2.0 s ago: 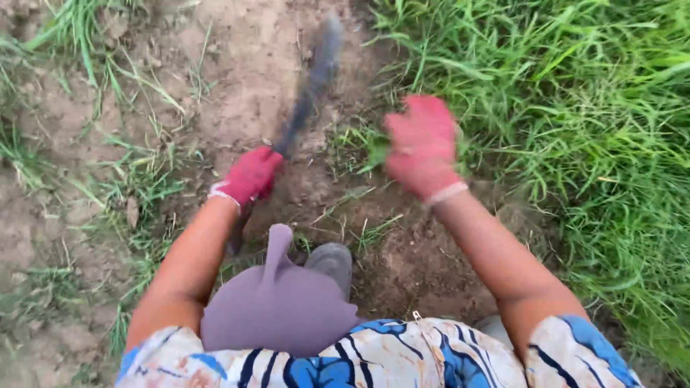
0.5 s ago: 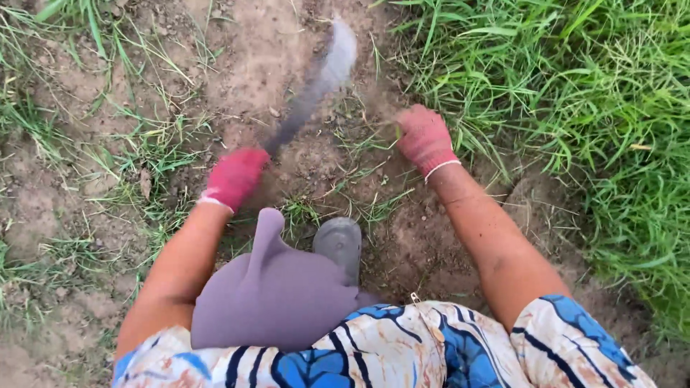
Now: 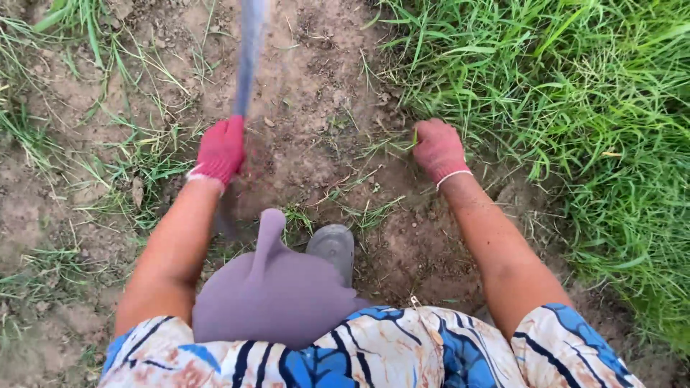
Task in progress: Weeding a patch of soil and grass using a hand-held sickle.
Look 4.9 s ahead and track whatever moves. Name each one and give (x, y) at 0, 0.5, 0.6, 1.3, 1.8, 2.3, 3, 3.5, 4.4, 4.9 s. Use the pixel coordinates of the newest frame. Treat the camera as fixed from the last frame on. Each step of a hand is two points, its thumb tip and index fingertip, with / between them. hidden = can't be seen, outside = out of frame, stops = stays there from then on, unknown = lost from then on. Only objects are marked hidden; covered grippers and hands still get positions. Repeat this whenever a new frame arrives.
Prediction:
curved metal sickle: (241, 102) (258, 90) (320, 146) (307, 96) (345, 129) (344, 145) (262, 70) (279, 73) (327, 164) (327, 159)
left hand: (248, 140)/(246, 137) (265, 125)/(262, 123) (298, 149)/(291, 152) (285, 133)/(283, 127) (314, 131)/(308, 131) (309, 157)/(307, 156) (284, 118)/(281, 114) (287, 102)/(289, 115) (301, 177)/(292, 178) (295, 176)/(291, 172)
right hand: (417, 139)/(416, 138) (420, 146)/(420, 143) (407, 144)/(411, 139) (420, 97)/(422, 90) (427, 107)/(426, 104) (440, 131)/(436, 126) (459, 161)/(457, 161) (454, 122)/(457, 111) (412, 144)/(414, 139) (420, 147)/(418, 139)

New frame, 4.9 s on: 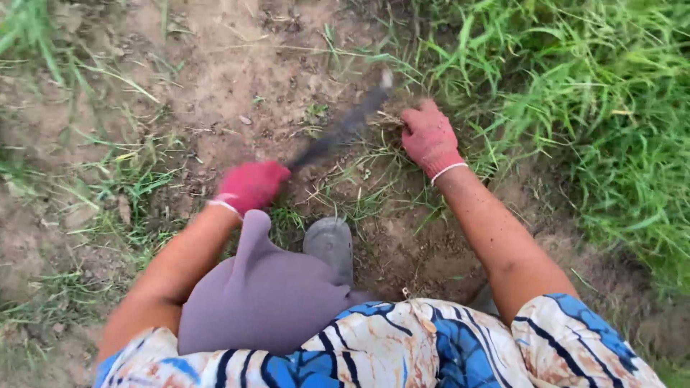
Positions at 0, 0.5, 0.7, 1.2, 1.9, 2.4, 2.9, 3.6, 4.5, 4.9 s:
curved metal sickle: (313, 153) (283, 110) (320, 119) (346, 84) (345, 131) (352, 128) (324, 123) (360, 148) (312, 78) (349, 115)
left hand: (281, 176)/(277, 172) (262, 148)/(264, 144) (270, 156)/(267, 147) (321, 113)/(314, 112) (278, 186)/(290, 168) (286, 157)/(277, 143) (242, 139)/(234, 150) (279, 130)/(265, 139) (212, 103)/(211, 100) (254, 122)/(250, 123)
right hand: (408, 129)/(405, 121) (415, 136)/(412, 128) (420, 136)/(418, 130) (459, 163)/(461, 150) (332, 110)/(365, 114) (357, 113)/(381, 107) (338, 117)/(357, 105) (377, 158)/(399, 155) (331, 76)/(356, 76) (364, 113)/(385, 112)

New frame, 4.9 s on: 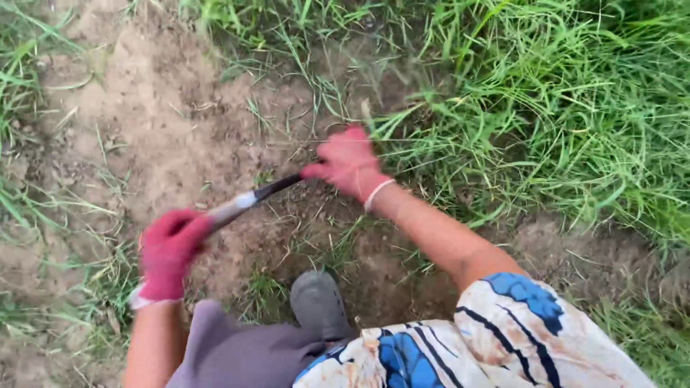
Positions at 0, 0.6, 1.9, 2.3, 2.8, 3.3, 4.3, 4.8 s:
curved metal sickle: (291, 180) (349, 196) (334, 129) (345, 145) (334, 199) (365, 213) (349, 172) (347, 172)
left hand: (201, 218)/(200, 217) (283, 221)/(271, 215) (324, 167)/(317, 160) (344, 194)/(343, 199) (350, 248)/(347, 250) (364, 252)/(358, 256) (351, 202)/(344, 205) (353, 205)/(349, 212)
right hand: (304, 175)/(327, 165) (362, 192)/(392, 188) (355, 190)/(343, 180) (360, 159)/(361, 154) (364, 149)/(362, 146) (367, 128)/(368, 123) (412, 142)/(410, 137) (429, 139)/(429, 133)

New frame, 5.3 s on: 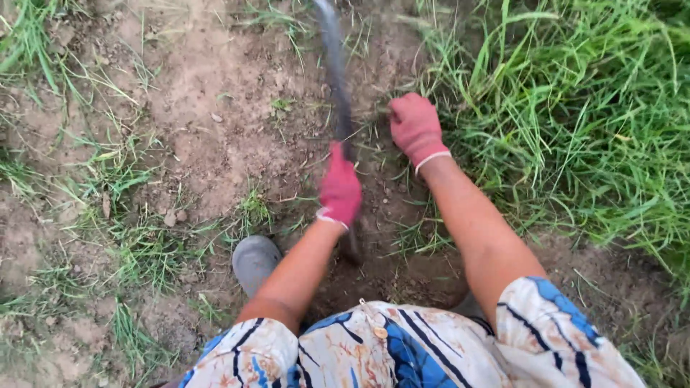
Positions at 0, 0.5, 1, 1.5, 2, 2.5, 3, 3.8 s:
curved metal sickle: (344, 119) (372, 145) (332, 76) (423, 126) (391, 63) (417, 70) (403, 61) (396, 92)
left hand: (349, 162)/(334, 139) (368, 192)/(357, 165) (349, 121)/(344, 100) (392, 152)/(399, 129) (396, 102)/(382, 76) (366, 76)/(357, 66) (412, 168)/(392, 127) (392, 177)/(378, 145)
right hand: (392, 118)/(392, 113) (399, 94)/(402, 92) (478, 82)/(492, 67) (514, 94)/(528, 98) (469, 105)/(480, 79) (427, 134)/(427, 133) (402, 108)/(398, 107) (384, 98)/(383, 111)

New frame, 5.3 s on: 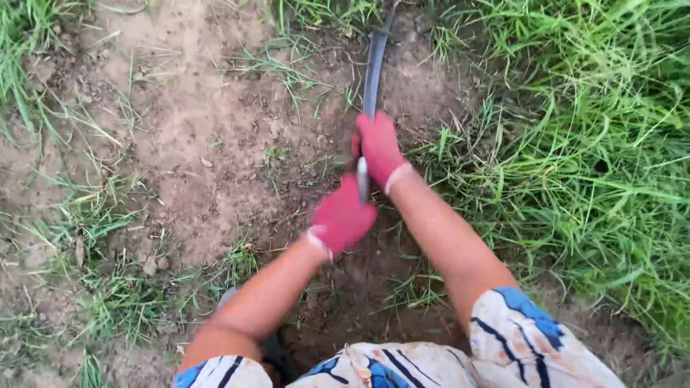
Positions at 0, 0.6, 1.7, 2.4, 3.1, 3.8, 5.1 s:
curved metal sickle: (370, 106) (340, 145) (283, 32) (283, 36) (287, 58) (243, 92) (210, 182)
clump of green weeds: hidden (355, 8) (358, 4) (385, 20) (556, 191) hidden hidden
left hand: (367, 213)/(351, 195) (354, 212)/(335, 186) (300, 106)/(275, 104) (300, 107)/(275, 104) (305, 104)/(290, 99) (236, 151)/(229, 135) (191, 245)/(193, 244)
right hand: (357, 129)/(358, 138) (331, 122)/(333, 136) (358, 41)/(369, 29) (394, 39)/(395, 26) (522, 234)/(537, 208) (437, 196)/(454, 167) (341, 178)/(356, 149)

